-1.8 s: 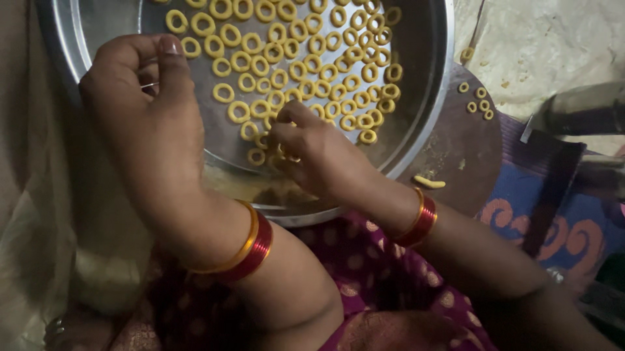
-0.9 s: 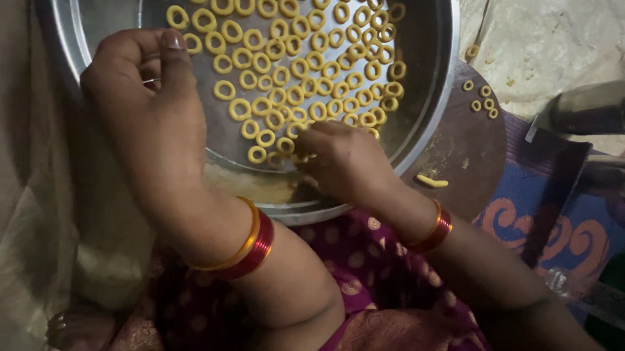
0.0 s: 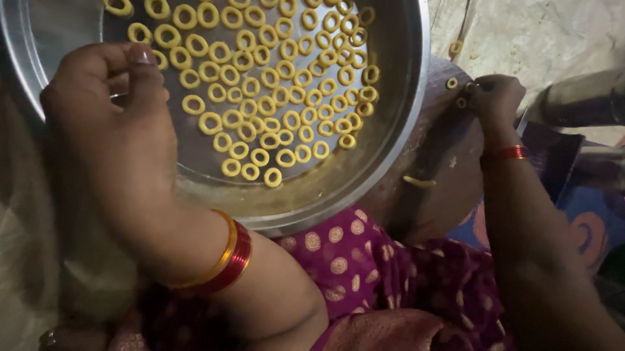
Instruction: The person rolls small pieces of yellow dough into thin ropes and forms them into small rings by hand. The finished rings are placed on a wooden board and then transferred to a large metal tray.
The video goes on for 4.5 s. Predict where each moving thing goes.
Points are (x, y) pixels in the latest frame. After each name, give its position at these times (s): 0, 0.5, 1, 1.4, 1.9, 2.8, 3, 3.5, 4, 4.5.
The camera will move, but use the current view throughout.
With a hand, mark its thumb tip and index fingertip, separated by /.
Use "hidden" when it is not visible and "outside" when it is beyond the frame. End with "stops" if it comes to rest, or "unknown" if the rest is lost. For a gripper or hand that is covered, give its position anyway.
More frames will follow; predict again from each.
pair of yellow dough rings: (461, 86) hidden hidden hidden (284, 180) (297, 169) stops
yellow dough ring: (461, 102) (461, 102) (461, 102) (461, 102) (461, 102) (461, 102) (461, 102) (391, 133) (320, 165) (322, 159)
left hand: (148, 53)/(145, 58) (142, 50)/(139, 59) (138, 46)/(131, 57) (125, 53)/(119, 66) (112, 48)/(117, 63) (124, 54)/(118, 55) (127, 60)/(128, 61) (147, 26)/(133, 64) (135, 40)/(118, 64) (139, 39)/(122, 59)
right hand: (473, 84)/(478, 81) (452, 78)/(459, 72) (379, 140)/(376, 124) (292, 188)/(278, 176) (298, 185)/(280, 174) (341, 179)/(333, 171) (495, 68)/(498, 64) (464, 84)/(474, 79) (327, 168)/(316, 156) (441, 107)/(441, 97)

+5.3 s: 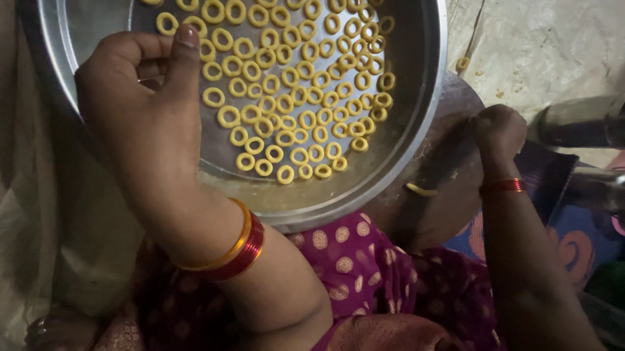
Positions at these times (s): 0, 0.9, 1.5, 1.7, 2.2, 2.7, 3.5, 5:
yellow dough rope: (421, 190) (421, 190) (421, 190) (421, 190) (421, 190) (421, 190) (449, 198) (449, 186)
yellow dough ring: (482, 119) (354, 157) (355, 153) (355, 153) (355, 153) (355, 153) hidden hidden
left hand: (195, 26)/(177, 49) (202, 34)/(188, 53) (189, 40)/(175, 59) (203, 23)/(187, 38) (208, 27)/(189, 42) (202, 24)/(182, 49) (389, 95)/(351, 106) (460, 189)/(437, 161)
right hand: (473, 118)/(481, 115) (363, 163)/(354, 149) (485, 124)/(482, 118) (495, 123)/(500, 115) (493, 103)/(507, 93) (463, 120)/(454, 114) (445, 196)/(438, 186) (481, 171)/(445, 137)

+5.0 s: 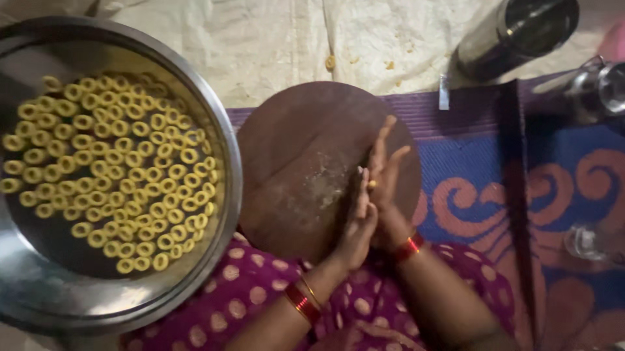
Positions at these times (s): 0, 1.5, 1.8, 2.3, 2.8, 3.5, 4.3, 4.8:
large steel tray: (86, 175) (86, 175) (86, 175) (94, 173) (135, 129) (269, 2) (288, 27) (288, 27)
yellow dough rope: (372, 184) (333, 182) (326, 186) (327, 185) (324, 185) (341, 173) (334, 149) (132, 187)
left hand: (363, 196)/(352, 163) (356, 224)/(338, 205) (25, 285)/outside (95, 290)/(102, 279) (106, 253)/(105, 256) (263, 65)/(263, 69) (340, 157)/(327, 141) (137, 187)/(122, 173)
right hand: (400, 152)/(365, 126) (339, 164)/(312, 175) (336, 158)/(311, 173) (339, 158)/(313, 173) (336, 157)/(310, 172) (356, 147)/(326, 160) (369, 140)/(321, 140) (374, 133)/(349, 136)

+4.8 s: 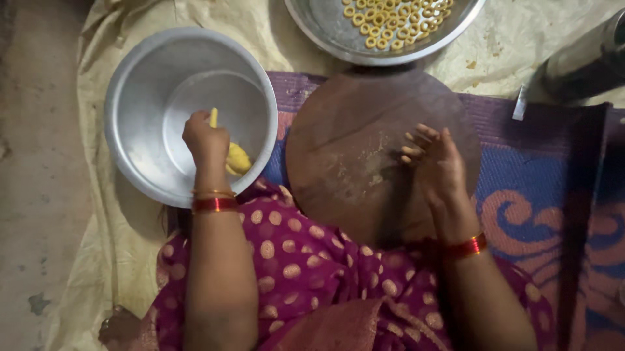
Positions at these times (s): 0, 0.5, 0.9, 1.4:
aluminium pot: (190, 117) (190, 117) (192, 98) (171, 33)
yellow dough rope: (213, 119) (238, 118) stops
left hand: (214, 123)/(205, 108) (105, 136)/(42, 149) (167, 164)/(157, 151) (172, 94)/(172, 94)
right hand: (448, 129)/(419, 128) (469, 127)/(456, 126) (466, 134)/(455, 134) (497, 129)/(492, 131)

